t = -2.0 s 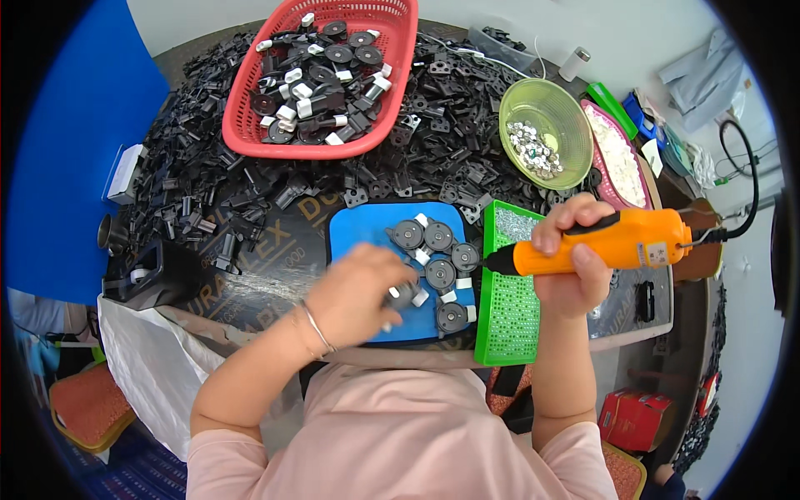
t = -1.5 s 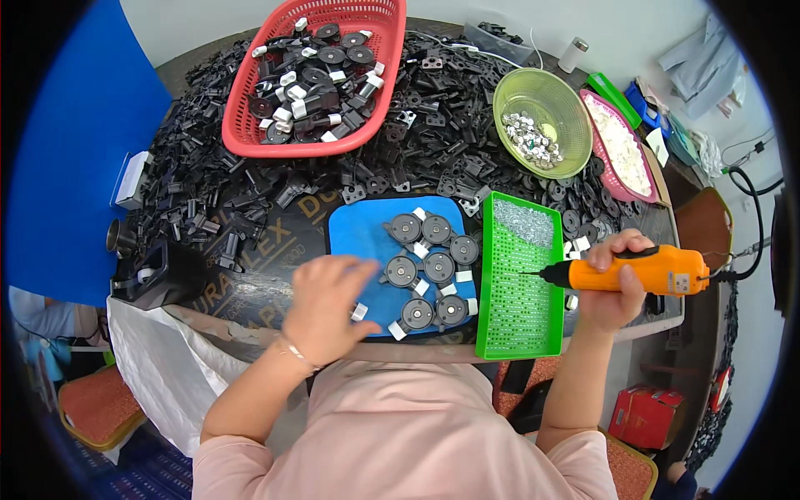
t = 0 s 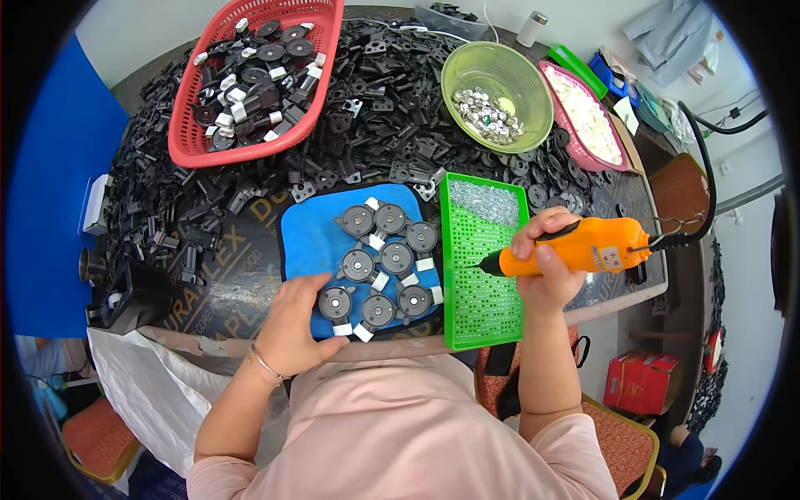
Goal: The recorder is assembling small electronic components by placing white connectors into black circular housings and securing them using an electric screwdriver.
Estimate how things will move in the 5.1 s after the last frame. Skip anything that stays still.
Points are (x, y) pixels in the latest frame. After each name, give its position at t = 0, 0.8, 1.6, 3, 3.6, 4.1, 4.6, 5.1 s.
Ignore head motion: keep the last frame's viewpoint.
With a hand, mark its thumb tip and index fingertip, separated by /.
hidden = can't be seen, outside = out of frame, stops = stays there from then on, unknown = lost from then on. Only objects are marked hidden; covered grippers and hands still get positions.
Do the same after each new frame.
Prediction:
orange electric screwdriver: (575, 247) (505, 285) (417, 284) (572, 240) (572, 242) (552, 270) (434, 291) (496, 265)
black round housing with white connector: (334, 302) (340, 303) (344, 303) (363, 303) (364, 302) (365, 302) (361, 306) (371, 300)
left hand: (338, 339)/(330, 277) (349, 325)/(338, 287) (351, 324)/(342, 288) (371, 325)/(358, 288) (373, 325)/(358, 289) (375, 322)/(362, 285) stops
right hand: (539, 248)/(550, 225) (413, 307)/(433, 257) (338, 303)/(342, 277) (527, 240)/(539, 216) (528, 243)/(538, 219) (484, 285)/(496, 250) (354, 308)/(356, 286) (421, 313)/(425, 272)

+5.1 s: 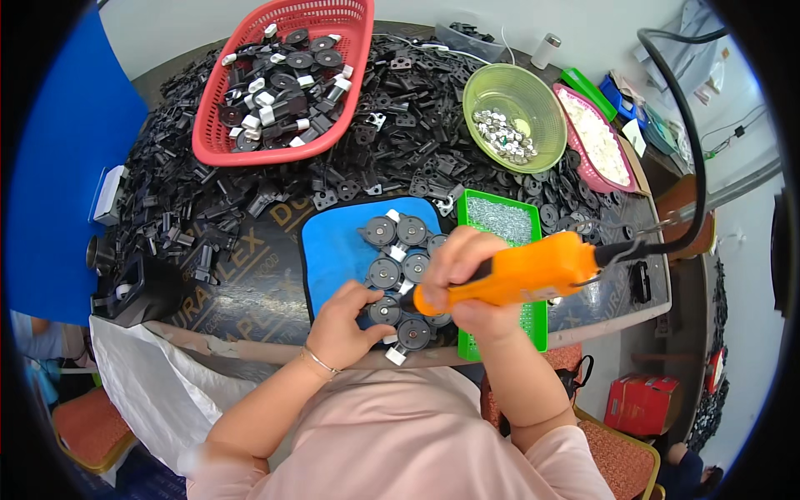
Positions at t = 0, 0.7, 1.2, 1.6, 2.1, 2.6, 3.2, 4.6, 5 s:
orange electric screwdriver: (515, 274) (575, 256) (578, 256) (541, 296) (483, 304) (535, 296) (592, 263) (509, 298) (593, 287)
black round housing with white connector: (385, 310) (377, 312) (379, 312) (384, 311) (383, 311) (382, 310) (362, 307) stops
left hand: (391, 331)/(381, 297) (385, 332)/(375, 297) (385, 333)/(376, 297) (391, 333)/(380, 294) (388, 332)/(381, 294) (389, 331)/(380, 296) (405, 357)/(403, 321) (414, 347)/(417, 313) (413, 347)/(417, 313)
right hand: (444, 319)/(448, 280) (530, 262)/(541, 239) (533, 262)/(543, 241) (471, 317)/(481, 282) (398, 328)/(409, 303) (460, 343)/(461, 303) (560, 271)/(568, 244) (436, 325)/(445, 298) (546, 313)/(551, 275)

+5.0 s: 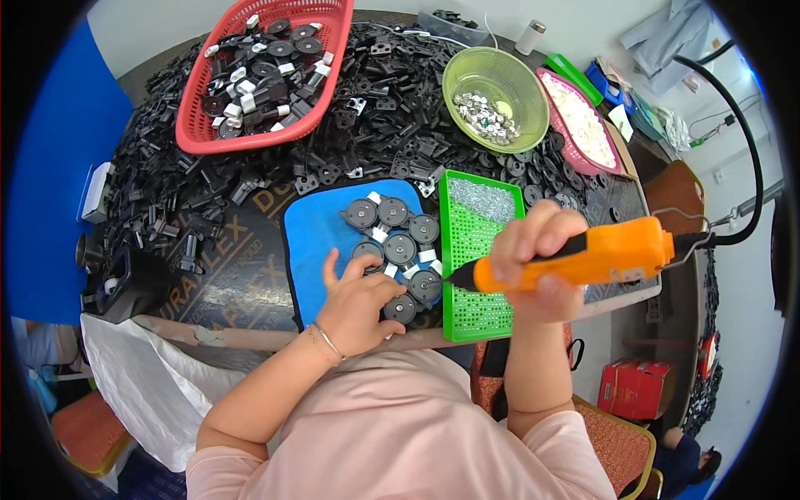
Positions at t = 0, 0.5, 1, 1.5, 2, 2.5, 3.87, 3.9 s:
orange electric screwdriver: (578, 257) (570, 241) (562, 244) (560, 285) (501, 298) (591, 262) (592, 263) (597, 265)
right hand: (531, 285)/(534, 246) (537, 252)/(542, 225) (522, 254)/(529, 232) (503, 319)/(505, 281) (422, 335)/(424, 308) (561, 295)/(564, 250) (541, 273)/(551, 245) (547, 276)/(559, 247)

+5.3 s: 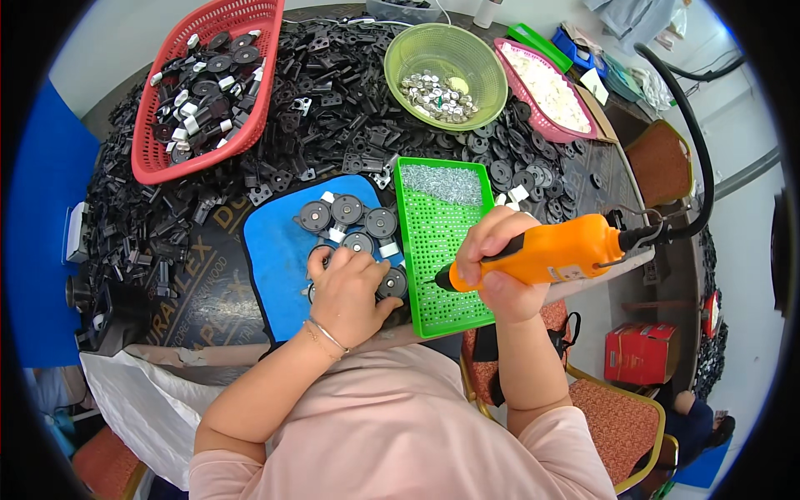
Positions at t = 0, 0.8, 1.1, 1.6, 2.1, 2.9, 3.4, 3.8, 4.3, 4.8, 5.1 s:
orange electric screwdriver: (544, 254) (532, 257) (564, 267) (483, 274) (555, 238) (553, 241) (455, 207) (440, 209) (483, 189) (497, 193) (489, 199)
left hand: (393, 305)/(386, 270) (394, 304)/(389, 271) (395, 304)/(389, 272) (394, 301)/(387, 272) (396, 304)/(391, 272) (374, 291)/(363, 247) (364, 266)/(360, 234) (363, 267)/(359, 241) (363, 267)/(359, 239) (364, 268)/(357, 261) (366, 266)/(359, 260)
right hand: (479, 279)/(487, 244) (468, 279)/(479, 250) (504, 294)/(512, 256) (399, 312)/(406, 284) (493, 271)/(500, 235) (504, 261)/(511, 229) (378, 242)/(388, 211) (360, 250)/(367, 220) (397, 231)/(404, 194) (426, 228)/(432, 183) (420, 233)/(425, 186)

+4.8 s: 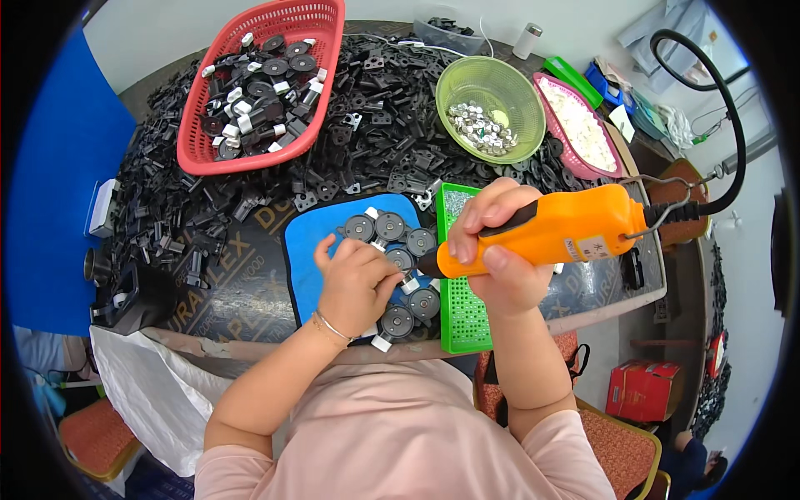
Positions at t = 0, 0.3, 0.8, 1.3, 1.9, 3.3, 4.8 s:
orange electric screwdriver: (541, 231) (534, 236) (541, 239) (540, 241) (536, 240) (576, 225) (521, 214)
left hand: (400, 283)/(394, 276) (403, 281)/(397, 275) (395, 279)/(391, 274) (400, 279)/(395, 273) (404, 281)/(396, 272) (423, 314)/(414, 277) (419, 273)/(420, 243)
right hand: (480, 254)/(487, 217) (474, 259)/(481, 218) (484, 260)/(489, 217) (482, 262)/(488, 222) (477, 262)/(483, 223) (533, 230)/(543, 206) (463, 224)/(475, 204)

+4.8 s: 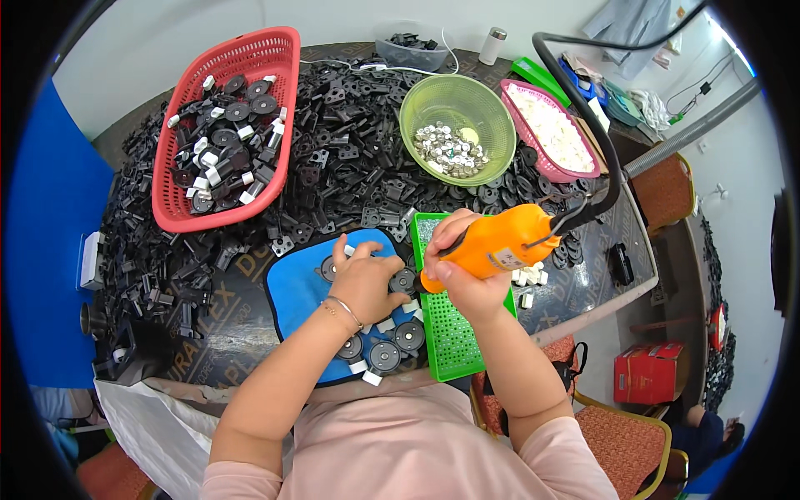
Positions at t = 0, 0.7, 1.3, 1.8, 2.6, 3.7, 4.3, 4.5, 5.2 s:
orange electric screwdriver: (491, 245) (533, 250) (530, 255) (507, 250) (551, 239) (558, 241) (478, 224) (494, 228) (508, 236)
left hand: (402, 302)/(400, 273) (410, 292)/(403, 289) (412, 294)/(402, 291) (408, 302)/(404, 260) (402, 301)/(399, 272) (401, 303)/(399, 270) (403, 302)/(402, 272) (405, 298)/(399, 270) (399, 289)/(392, 285)
right hand: (434, 263)/(444, 240) (485, 260)/(493, 232) (475, 268)/(485, 239) (453, 262)/(466, 237) (474, 257)/(485, 223) (506, 250)/(516, 223) (416, 244)/(428, 220) (429, 246)/(441, 220) (448, 252)/(457, 223)

